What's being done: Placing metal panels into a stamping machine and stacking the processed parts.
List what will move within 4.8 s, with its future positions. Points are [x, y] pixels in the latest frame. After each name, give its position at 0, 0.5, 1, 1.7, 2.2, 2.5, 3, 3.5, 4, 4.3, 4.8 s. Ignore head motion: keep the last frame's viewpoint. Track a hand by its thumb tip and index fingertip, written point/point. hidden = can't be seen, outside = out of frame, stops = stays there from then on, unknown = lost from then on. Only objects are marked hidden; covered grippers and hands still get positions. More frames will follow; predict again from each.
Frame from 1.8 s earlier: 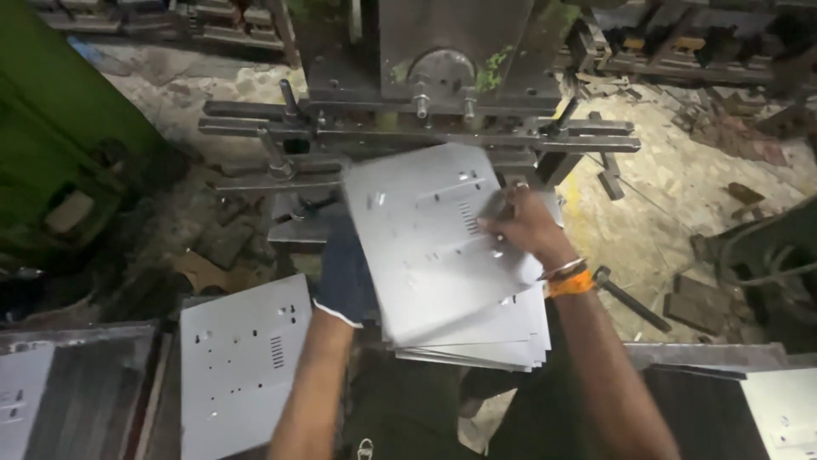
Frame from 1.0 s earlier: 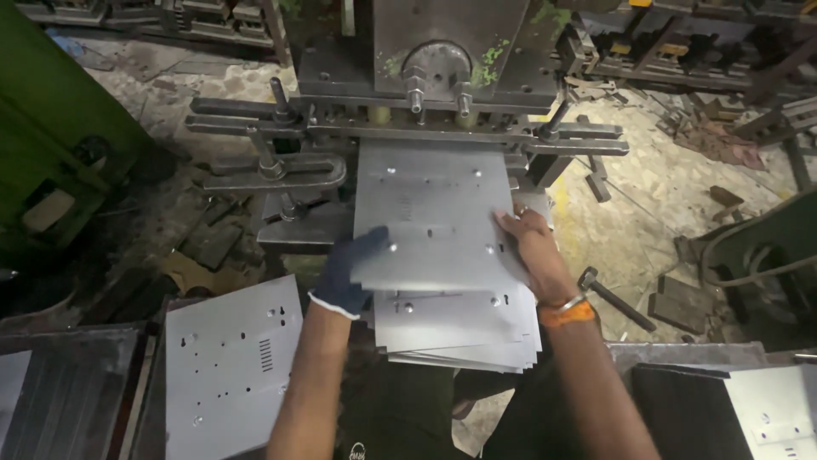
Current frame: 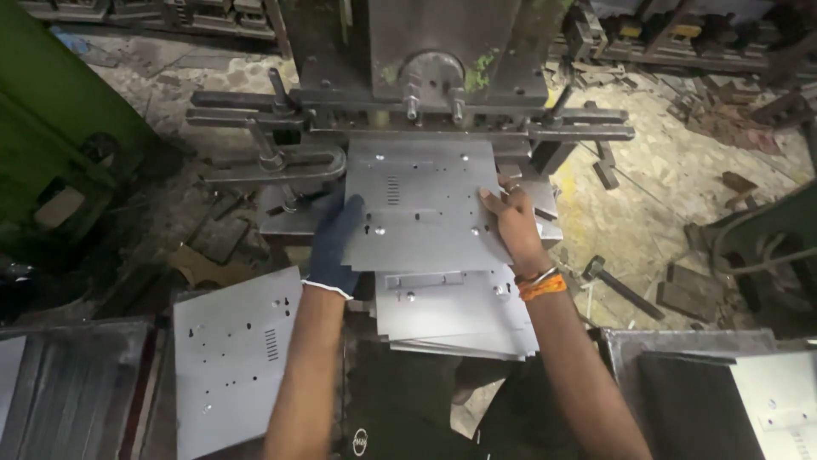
perforated metal panel: [424, 204] [428, 285] stops
perforated metal panel: [237, 358] [237, 358] [227, 366] [396, 260] [419, 197] [421, 198] [420, 204] [431, 321] [432, 230] [432, 201] [420, 201]
left hand: [358, 203]/[361, 189] [270, 271]/[258, 257] [181, 376]/[175, 408] [348, 277]/[350, 251] [358, 187]/[361, 183] [360, 190]/[363, 185] [358, 190]/[361, 180] [343, 236]/[377, 231] [351, 272]/[363, 233] [360, 229]/[370, 202] [353, 210]/[359, 196]
right hand: [483, 191]/[488, 179] [442, 242]/[439, 219] [254, 405]/[288, 361] [474, 269]/[482, 250] [480, 208]/[481, 195] [485, 208]/[481, 198] [471, 210]/[489, 198] [425, 248]/[424, 193] [520, 224]/[520, 220] [494, 198]/[495, 195] [481, 196]/[490, 189]

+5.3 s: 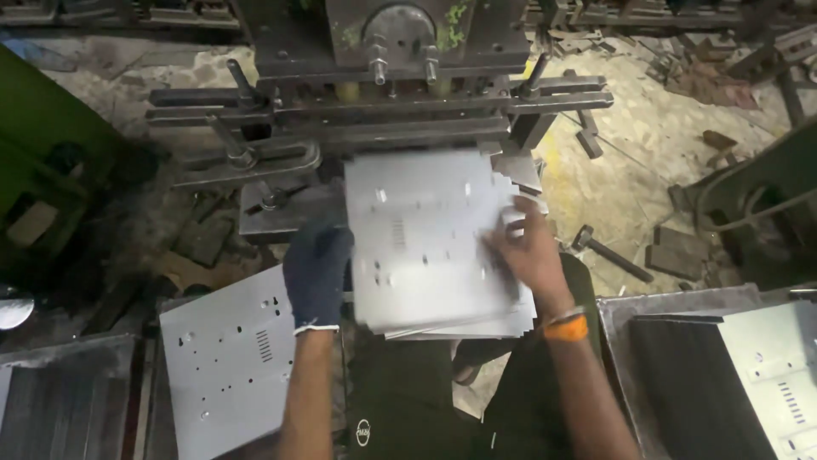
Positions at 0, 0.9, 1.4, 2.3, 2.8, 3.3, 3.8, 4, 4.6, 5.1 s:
perforated metal panel: [426, 238] [445, 297] stops
perforated metal panel: [235, 363] [235, 363] [228, 360] [383, 258] [411, 188] [403, 186] [402, 189] [400, 191] [411, 238] [430, 230]
left hand: [350, 232]/[339, 217] [306, 267]/[299, 259] [189, 360]/[173, 400] [306, 279]/[308, 252] [353, 194]/[355, 183] [337, 185]/[338, 175] [333, 187]/[335, 178] [332, 187]/[334, 174] [318, 214]/[366, 193] [385, 245]/[391, 230]
right hand: [483, 230]/[501, 200] [341, 326]/[336, 305] [257, 398]/[270, 374] [441, 261]/[442, 231] [472, 180]/[473, 174] [459, 173]/[460, 177] [459, 175]/[458, 172] [457, 175]/[458, 179] [444, 204]/[442, 163] [476, 209]/[504, 168]

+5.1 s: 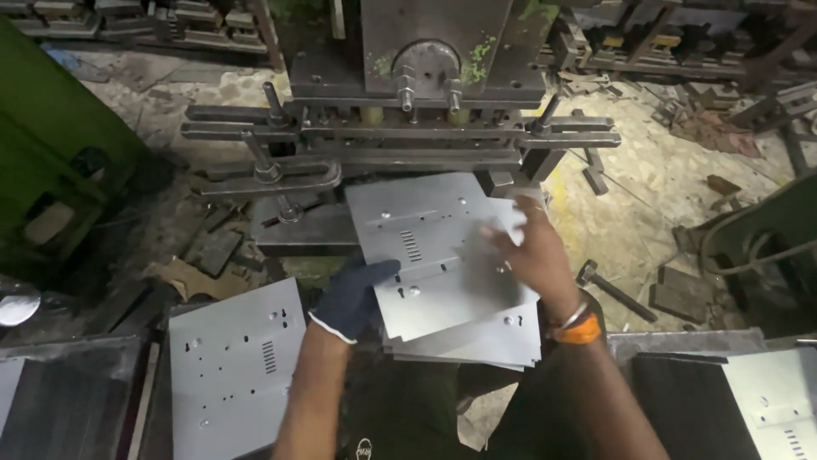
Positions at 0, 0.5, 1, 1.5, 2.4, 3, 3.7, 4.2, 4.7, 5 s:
perforated metal panel: [437, 253] [428, 214] [416, 202] [414, 204] [447, 295] stops
perforated metal panel: [237, 371] [237, 371] [237, 371] [237, 371] [237, 371] [216, 382] [281, 330] [435, 209] [421, 193] [422, 194]
left hand: [392, 265]/[398, 251] [375, 210]/[384, 203] [359, 186]/[361, 176] [353, 183]/[354, 175] [393, 249]/[376, 235] [169, 387]/[150, 412] [223, 366]/[235, 343] [378, 206]/[382, 201] [360, 196]/[366, 196] [360, 192]/[364, 189]
right hand: [483, 235]/[510, 197] [488, 209]/[488, 223] [472, 191]/[479, 209] [466, 193]/[480, 210] [500, 263]/[528, 241] [253, 400]/[269, 380] [381, 352]/[383, 309] [488, 196]/[492, 203] [473, 188]/[480, 194] [470, 186]/[475, 198]

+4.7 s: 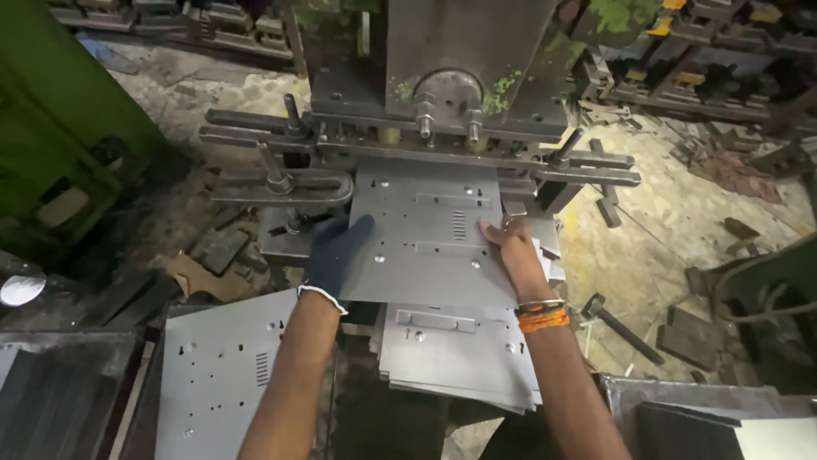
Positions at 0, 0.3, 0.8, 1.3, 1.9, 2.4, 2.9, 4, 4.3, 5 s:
perforated metal panel: [429, 233] [428, 234] [414, 285] [448, 269] [423, 236] [424, 230] [456, 308] hidden hidden hidden
thick bundle of metal panels: hidden hidden hidden hidden hidden hidden hidden [500, 352] [511, 360] [514, 364]
left hand: [367, 222]/[374, 222] [368, 217]/[373, 214] [350, 243]/[390, 230] [389, 278]/[403, 256] [352, 224]/[360, 222] [299, 270]/[318, 258] [377, 297]/[376, 272] [487, 327]/[445, 274] [500, 329]/[468, 274] [491, 291]/[466, 285]
right hand: [484, 222]/[490, 229] [481, 220]/[485, 232] [459, 247]/[461, 228] [497, 257]/[522, 229] [482, 231]/[489, 245] [480, 227]/[484, 233] [513, 304]/[556, 272] [569, 354]/[548, 340] [575, 369]/[565, 354] [566, 380]/[563, 365]

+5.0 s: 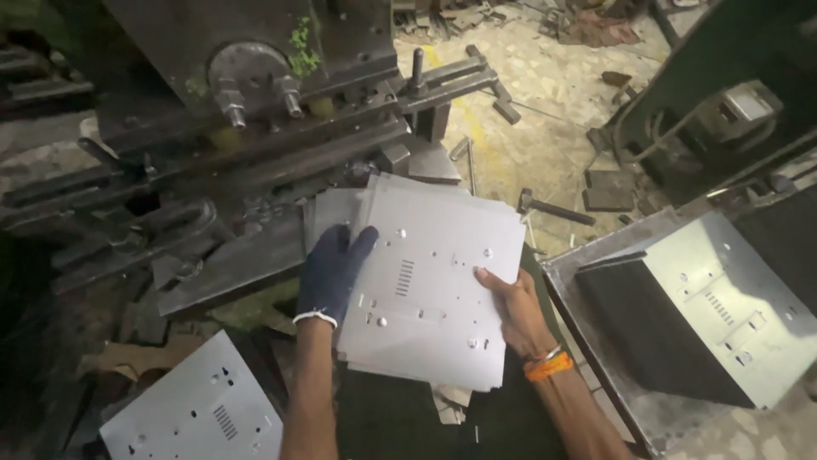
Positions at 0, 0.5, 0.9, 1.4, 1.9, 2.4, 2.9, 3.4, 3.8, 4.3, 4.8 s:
thick bundle of metal panels: [431, 284] [419, 265] [423, 223] [393, 228] [394, 224] [391, 217] [500, 276] [757, 302] [723, 287] [728, 282] [728, 274]
left hand: [374, 231]/[359, 236] [346, 198]/[336, 230] [317, 208]/[335, 235] [309, 239]/[277, 234] [286, 252]/[274, 230] [285, 243]/[276, 217] [414, 282]/[408, 252] [744, 309]/[721, 282] [741, 298]/[756, 294] [745, 285]/[756, 280] [736, 288]/[748, 283]
right hand: [480, 274]/[477, 262] [469, 239]/[469, 229] [473, 224]/[483, 202] [459, 249]/[473, 216] [445, 226]/[468, 190] [448, 229]/[458, 211] [561, 245]/[554, 249] [795, 246]/[789, 269] [729, 259]/[753, 248] [741, 244]/[755, 234] [750, 226]/[748, 236]

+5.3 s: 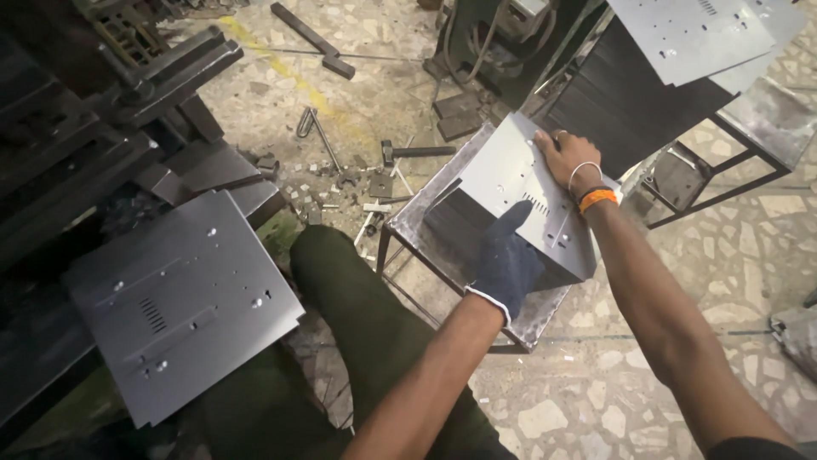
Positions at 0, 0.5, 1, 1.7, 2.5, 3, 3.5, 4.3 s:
thick bundle of metal panels: [534, 192] [537, 187] [541, 177] [528, 180] [528, 209] [528, 209] [528, 209] hidden
thin bundle of metal panels: [183, 307] [183, 307] [183, 307] [183, 307] [183, 307] [221, 297] [249, 314] [542, 202]
left hand: [519, 212]/[534, 209] [408, 248]/[426, 239] [391, 266]/[415, 255] [401, 264]/[425, 255] [247, 314]/[264, 307] [108, 372]/[114, 368] [125, 346]/[150, 347] [530, 285]/[503, 261]
right hand: [538, 135]/[550, 142] [491, 119]/[514, 95] [508, 100]/[533, 101] [434, 204]/[443, 165] [303, 285]/[303, 248] [257, 259]/[263, 248] [263, 283]/[269, 277] [548, 142]/[570, 122]

